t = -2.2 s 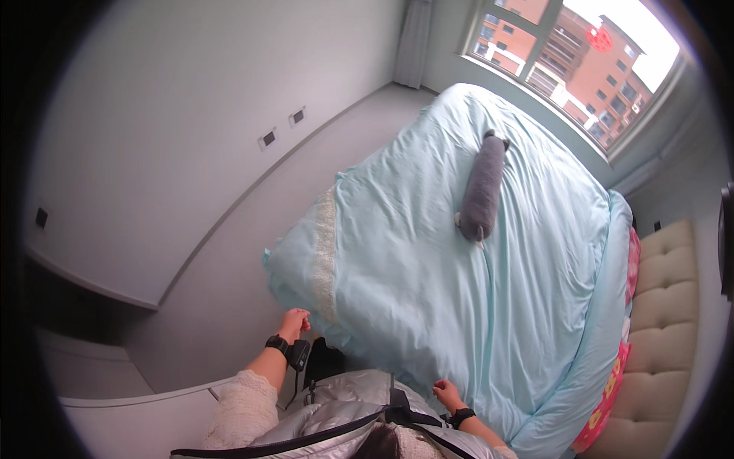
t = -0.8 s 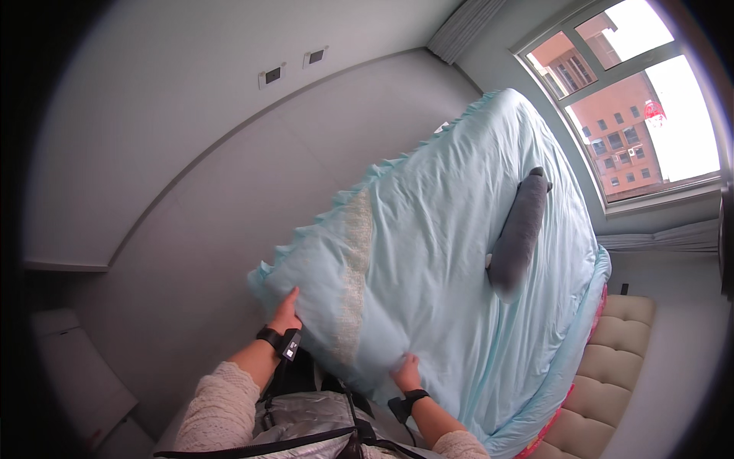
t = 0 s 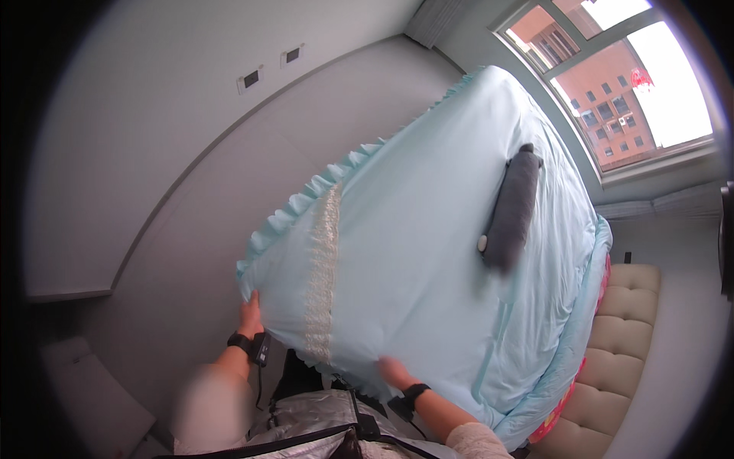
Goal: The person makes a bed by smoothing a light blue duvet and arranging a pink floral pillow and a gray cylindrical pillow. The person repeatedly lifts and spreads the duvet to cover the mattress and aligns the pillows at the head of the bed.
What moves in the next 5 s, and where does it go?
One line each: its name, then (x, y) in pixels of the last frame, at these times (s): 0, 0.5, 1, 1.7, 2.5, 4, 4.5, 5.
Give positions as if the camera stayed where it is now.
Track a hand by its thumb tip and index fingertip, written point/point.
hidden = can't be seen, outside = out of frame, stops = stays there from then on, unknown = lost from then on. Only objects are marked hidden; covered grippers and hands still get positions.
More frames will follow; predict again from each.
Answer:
light blue duvet: (470, 247) (484, 275) (491, 283) (488, 299) (496, 317) (506, 234) stops
left hand: (256, 289)/(259, 288) (302, 323)/(301, 321) (330, 349)/(328, 355) (316, 343)/(311, 351) (341, 315)/(331, 326) (327, 327)/(324, 325) (282, 326)/(276, 320) (283, 289)/(282, 291)
right hand: (378, 364)/(378, 365) (405, 391)/(401, 391) (446, 407)/(429, 408) (426, 412)/(415, 415) (451, 416)/(438, 409) (438, 425)/(446, 422) (410, 404)/(413, 395) (407, 380)/(409, 378)

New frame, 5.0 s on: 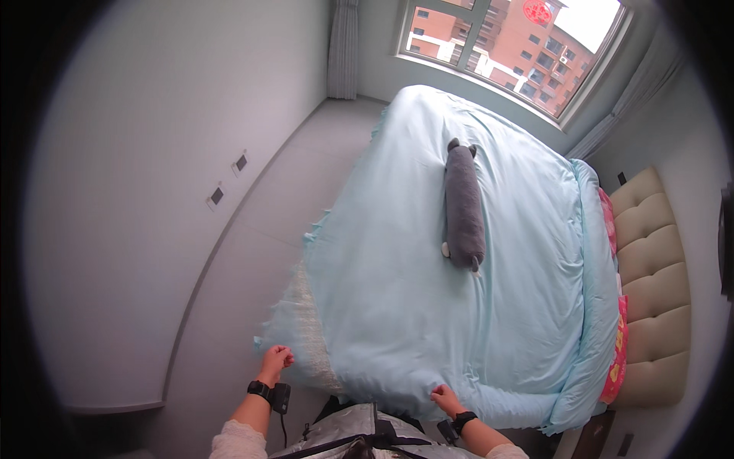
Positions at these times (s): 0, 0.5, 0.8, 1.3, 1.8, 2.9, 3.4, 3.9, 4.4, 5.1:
left hand: (287, 350)/(288, 352) (261, 355)/(263, 357) (257, 342)/(258, 343) (220, 306)/(221, 305) (214, 291)/(214, 290) (184, 234)/(185, 232) (208, 187)/(209, 184) (246, 156)/(246, 153) (280, 134)/(282, 131) (309, 119)/(311, 116)
right hand: (432, 395)/(434, 393) (408, 382)/(408, 379) (410, 381)/(410, 378) (371, 383)/(373, 383) (361, 374)/(361, 373) (289, 300)/(289, 302) (319, 254)/(316, 255) (350, 211)/(347, 212) (354, 191)/(350, 191) (357, 192)/(354, 191)

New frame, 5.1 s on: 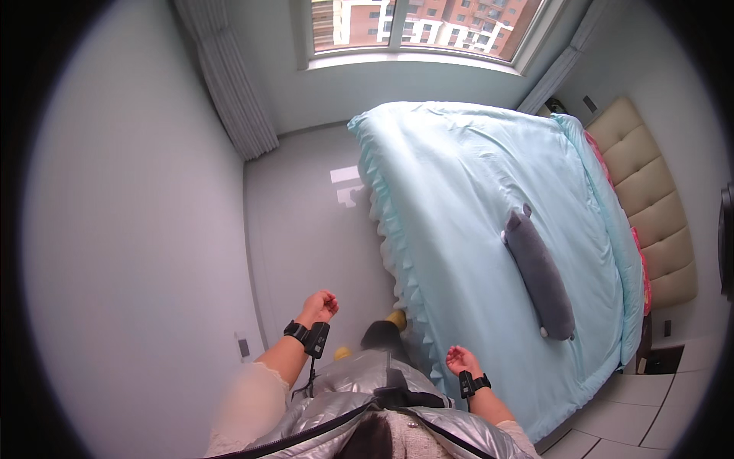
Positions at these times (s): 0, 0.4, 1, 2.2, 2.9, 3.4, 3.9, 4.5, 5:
light blue duvet: (522, 207) (522, 207) (522, 207) (537, 244) (535, 249) (551, 242) (541, 252) (542, 252) (533, 257)
left hand: (328, 299)/(329, 295) (363, 264)/(364, 259) (391, 242)/(387, 237) (391, 232)/(388, 233) (395, 239)/(396, 243) (411, 229)/(408, 233) (377, 245)/(377, 246) (385, 235)/(384, 239) (400, 205)/(397, 208)
right hand: (457, 347)/(454, 348) (448, 331)/(439, 331) (450, 371)/(435, 371) (437, 379)/(433, 380) (437, 378)/(436, 372) (468, 364)/(464, 359) (428, 402)/(420, 399) (443, 392)/(433, 388) (448, 350)/(458, 350)

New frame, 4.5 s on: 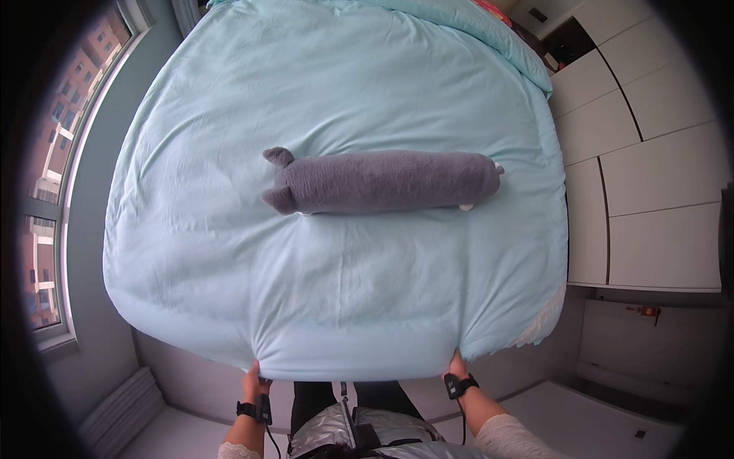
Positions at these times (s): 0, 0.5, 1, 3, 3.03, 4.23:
light blue duvet: (356, 126) (354, 127) (354, 127) (229, 122) (221, 117) (224, 145)
left hand: (255, 362)/(260, 358) (221, 342)/(224, 344) (221, 356)/(225, 355) (262, 433)/(266, 437) (262, 432)/(265, 436) (232, 442)/(235, 445)
right hand: (455, 342)/(445, 343) (417, 349)/(422, 337) (368, 356)/(363, 336) (232, 309)/(236, 291) (230, 305)/(236, 290) (239, 318)/(242, 318)

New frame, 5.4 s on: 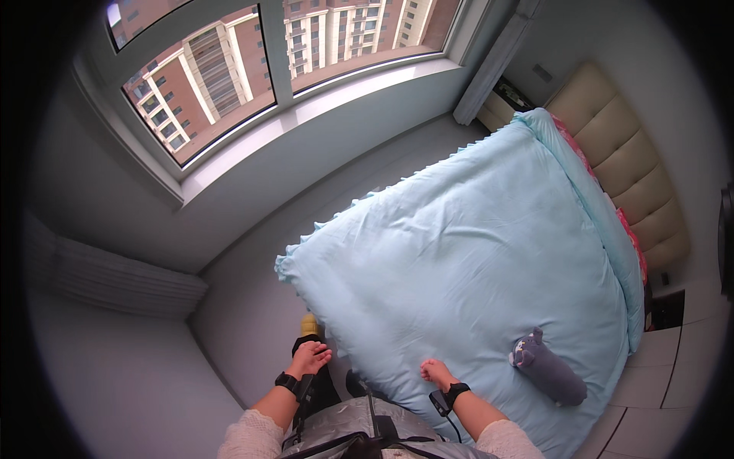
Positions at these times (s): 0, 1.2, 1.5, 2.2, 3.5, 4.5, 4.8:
light blue duvet: (510, 281) (491, 272) (477, 264) (499, 272) (519, 290) (559, 327) (568, 318)
left hand: (317, 343)/(316, 343) (311, 311)/(311, 308) (294, 276)/(296, 272) (303, 291)/(308, 283) (323, 307)/(325, 305) (328, 317)/(328, 317) (357, 298)/(357, 299)
right hand: (423, 365)/(421, 367) (387, 338)/(387, 339) (382, 324)/(381, 326) (345, 259)/(352, 267) (395, 398)/(394, 398) (402, 410)/(396, 407) (397, 427)/(395, 428)

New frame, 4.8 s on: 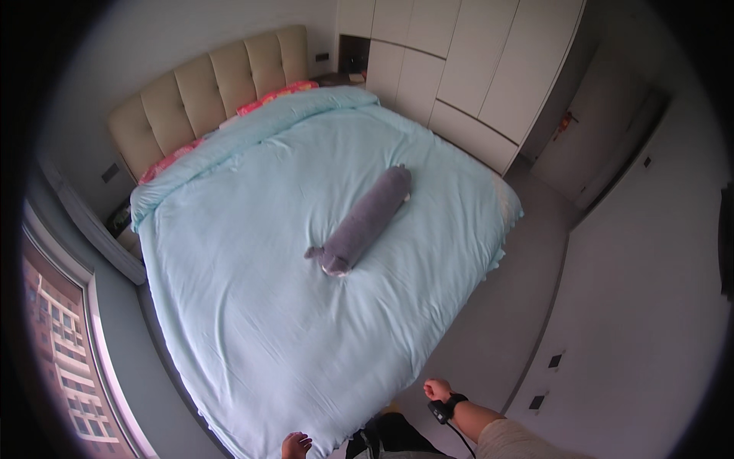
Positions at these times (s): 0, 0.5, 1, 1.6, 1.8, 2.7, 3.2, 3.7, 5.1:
light blue duvet: (321, 207) (321, 207) (321, 207) (321, 207) (321, 207) (321, 207) (321, 207) (321, 207) (387, 162)
left hand: (297, 434)/(297, 433) (282, 396)/(284, 397) (283, 381)/(283, 384) (364, 352)/(366, 352) (393, 337)/(394, 338) (439, 264)/(440, 265) (448, 252)/(449, 253) (480, 244)/(482, 245) (474, 222)/(477, 223)
right hand: (425, 383)/(426, 384) (452, 380)/(451, 383) (477, 379)/(476, 383) (524, 383)/(523, 385) (530, 389)/(529, 390) (548, 347)/(548, 348) (552, 317)/(552, 318) (566, 283)/(565, 284) (516, 224)/(515, 226)

